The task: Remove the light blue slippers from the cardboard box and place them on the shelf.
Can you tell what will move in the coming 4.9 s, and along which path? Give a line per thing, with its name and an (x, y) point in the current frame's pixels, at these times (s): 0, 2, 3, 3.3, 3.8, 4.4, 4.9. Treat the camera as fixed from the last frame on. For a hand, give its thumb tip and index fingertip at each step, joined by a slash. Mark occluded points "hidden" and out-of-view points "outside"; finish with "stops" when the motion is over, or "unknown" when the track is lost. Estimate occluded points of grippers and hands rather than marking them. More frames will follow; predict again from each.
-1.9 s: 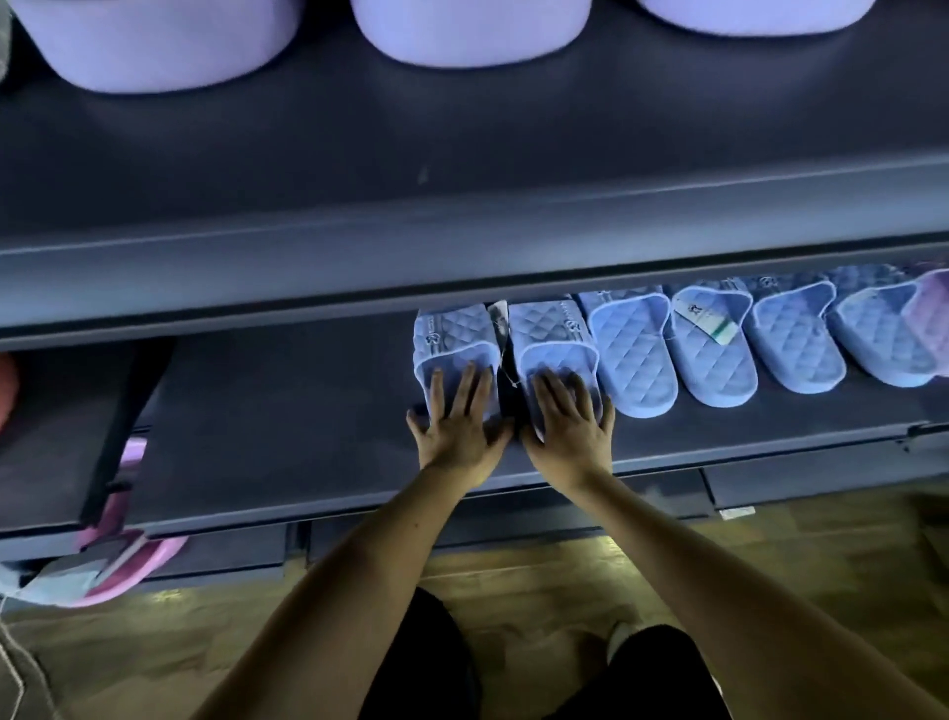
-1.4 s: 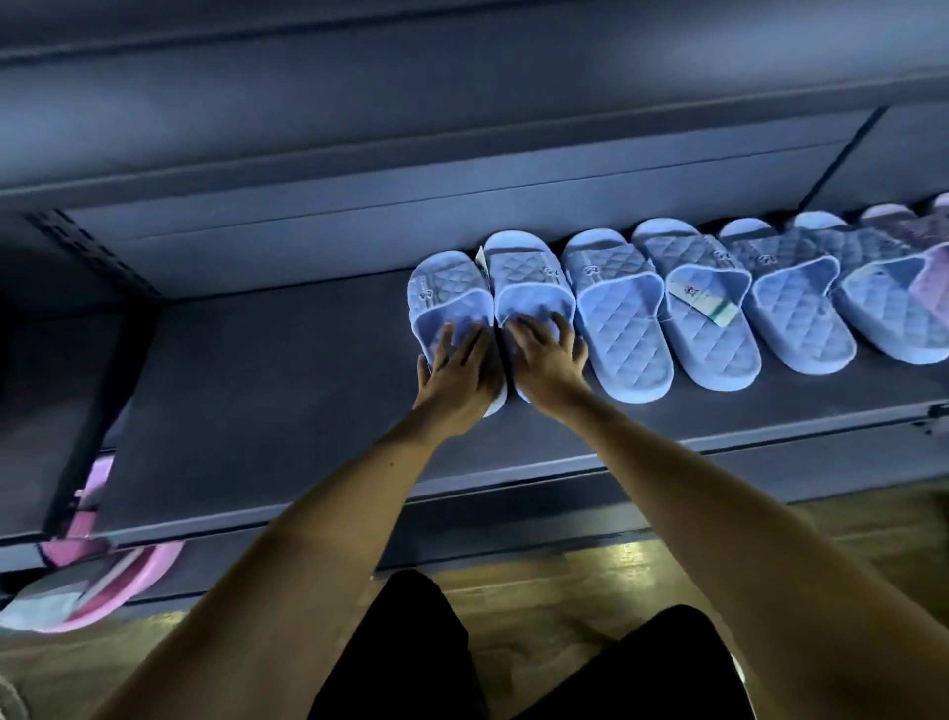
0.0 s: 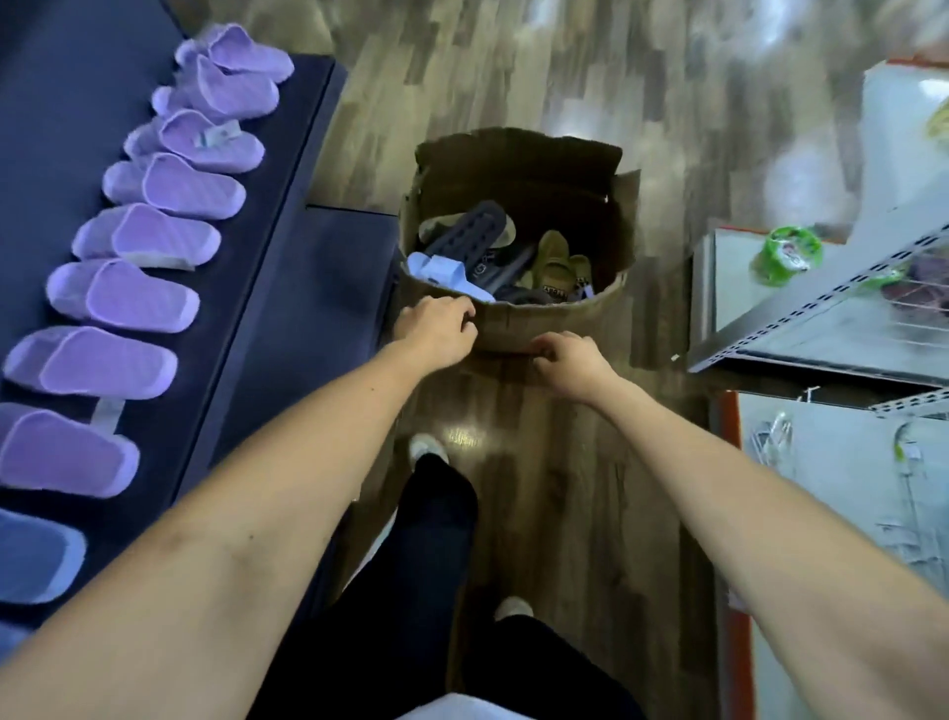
light blue quilted slipper: (449, 278) (454, 276) (446, 209) (419, 226) (243, 575) outside outside
light blue quilted slipper: hidden (587, 257) (472, 152) (436, 144) (200, 486) outside outside
left hand: (469, 316)/(471, 305) (446, 281)/(446, 262) (446, 223)/(437, 186) (413, 258)/(395, 221) (227, 593)/(174, 563) outside outside
right hand: (539, 356)/(534, 338) (575, 270)/(602, 276) (490, 213)/(466, 171) (449, 209)/(406, 169) (270, 470)/(173, 488) outside outside

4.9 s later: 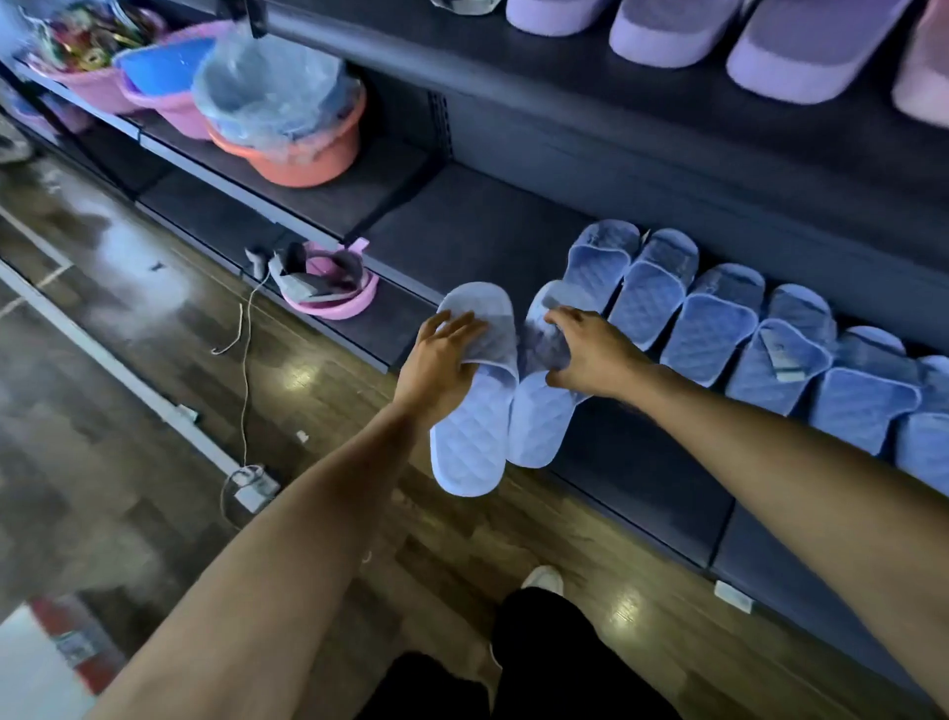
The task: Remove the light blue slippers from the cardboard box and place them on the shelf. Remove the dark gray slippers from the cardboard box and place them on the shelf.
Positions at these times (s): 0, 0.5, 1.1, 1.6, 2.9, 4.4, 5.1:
light blue quilted slipper: (474, 389) (423, 259) (419, 196) (448, 200) (591, 283) hidden hidden
light blue quilted slipper: (550, 374) (476, 265) (470, 215) (489, 211) (630, 297) hidden hidden
left hand: (463, 356)/(481, 318) (449, 274)/(459, 258) (458, 263)/(463, 234) (489, 285)/(500, 249) outside outside outside
right hand: (549, 376)/(545, 314) (506, 304)/(506, 279) (461, 295)/(490, 280) (488, 283)/(510, 263) outside outside outside

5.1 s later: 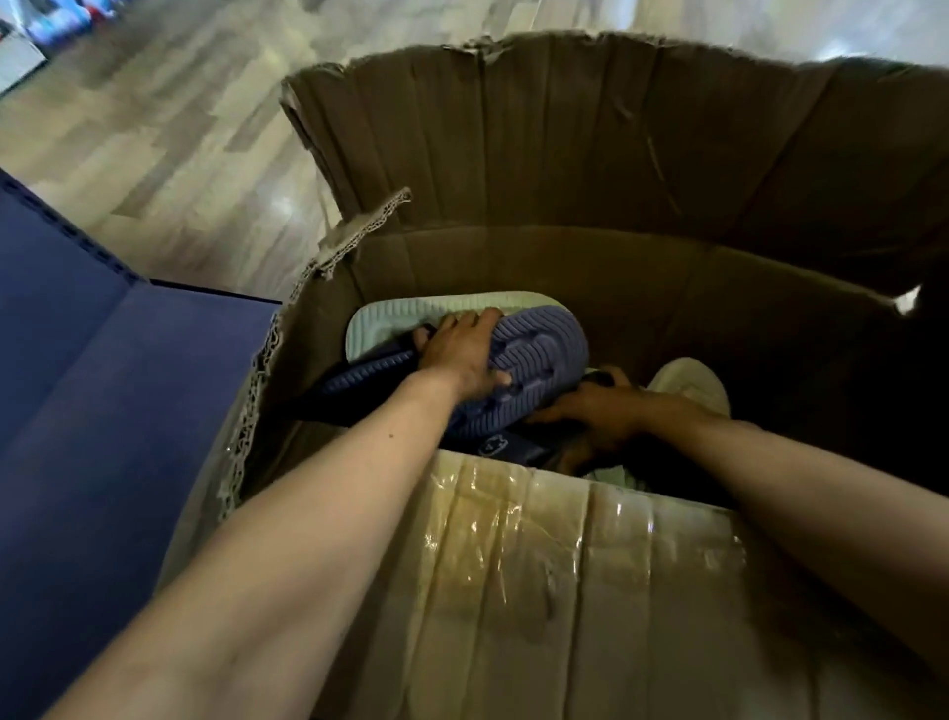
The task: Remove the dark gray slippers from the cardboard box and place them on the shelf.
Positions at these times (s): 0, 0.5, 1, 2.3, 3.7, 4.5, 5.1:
dark gray bear slipper: (482, 371) (482, 372) (468, 398) hidden outside outside outside
dark gray bear slipper: (526, 438) (531, 436) (557, 459) hidden outside outside outside
left hand: (509, 370)/(499, 315) (509, 368)/(500, 316) (489, 409)/(479, 337) unknown
right hand: (548, 469)/(517, 414) (547, 474)/(519, 436) (523, 507)/(511, 485) outside outside outside outside

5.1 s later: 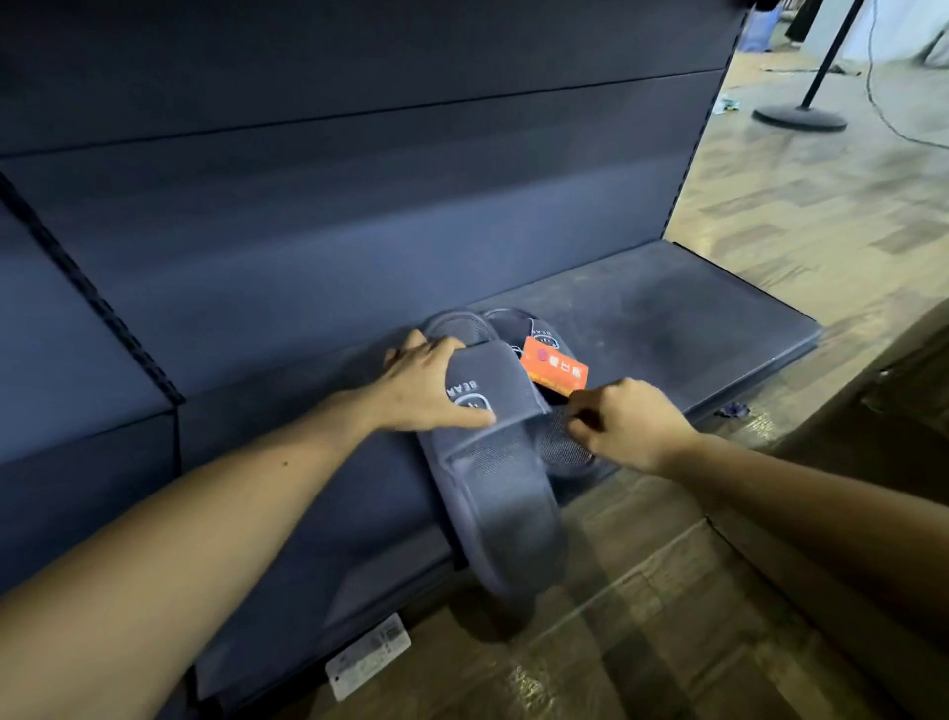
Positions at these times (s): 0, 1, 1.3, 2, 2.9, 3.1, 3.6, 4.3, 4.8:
dark gray bear slipper: (552, 389) (539, 381) (554, 361) (630, 311) (672, 287) (673, 288) (681, 287) (713, 284) (730, 283)
dark gray bear slipper: (489, 445) (445, 438) (470, 399) (569, 330) (618, 304) (618, 303) (633, 301) (661, 295) (674, 291)
left hand: (496, 413)/(467, 340) (425, 522)/(442, 437) (482, 465)/(469, 406) (566, 383)/(570, 353) (583, 342)/(589, 319) (594, 343)/(598, 320) (592, 342)/(594, 319) (610, 362)/(606, 348) (600, 359)/(591, 344)
right hand: (561, 413)/(563, 417) (522, 468)/(499, 436) (548, 434)/(533, 398) (589, 389)/(594, 355) (627, 346)/(649, 313) (627, 348)/(648, 320) (636, 344)/(658, 317) (649, 342)/(642, 323) (636, 350)/(634, 323)

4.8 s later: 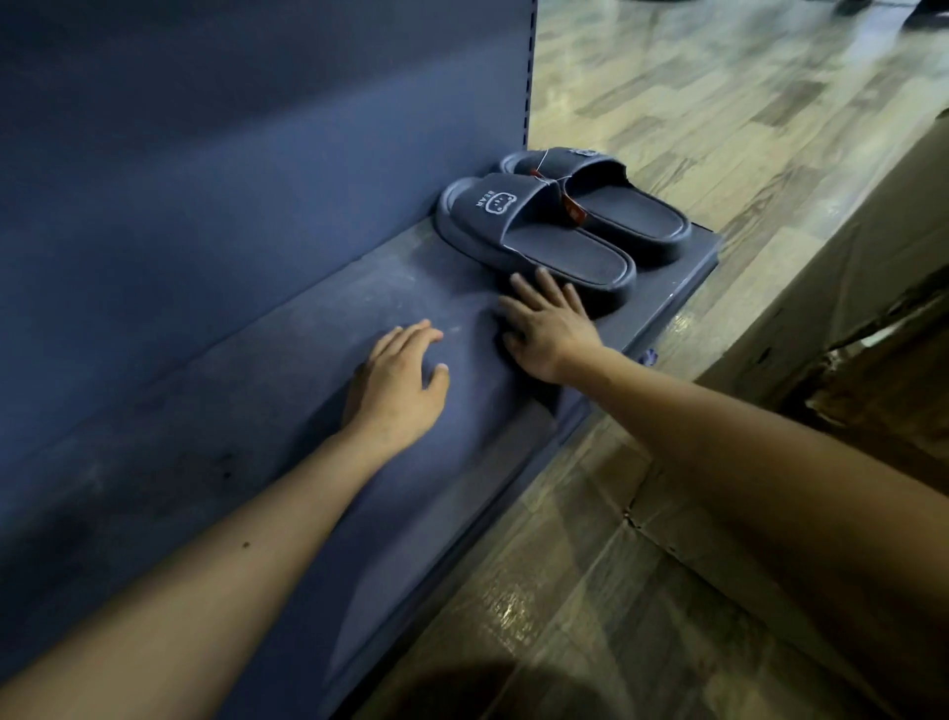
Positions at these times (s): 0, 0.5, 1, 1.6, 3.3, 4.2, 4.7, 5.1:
left hand: (442, 366)/(436, 338) (338, 416)/(338, 336) unknown
right hand: (502, 329)/(495, 289) (445, 402)/(412, 350) unknown

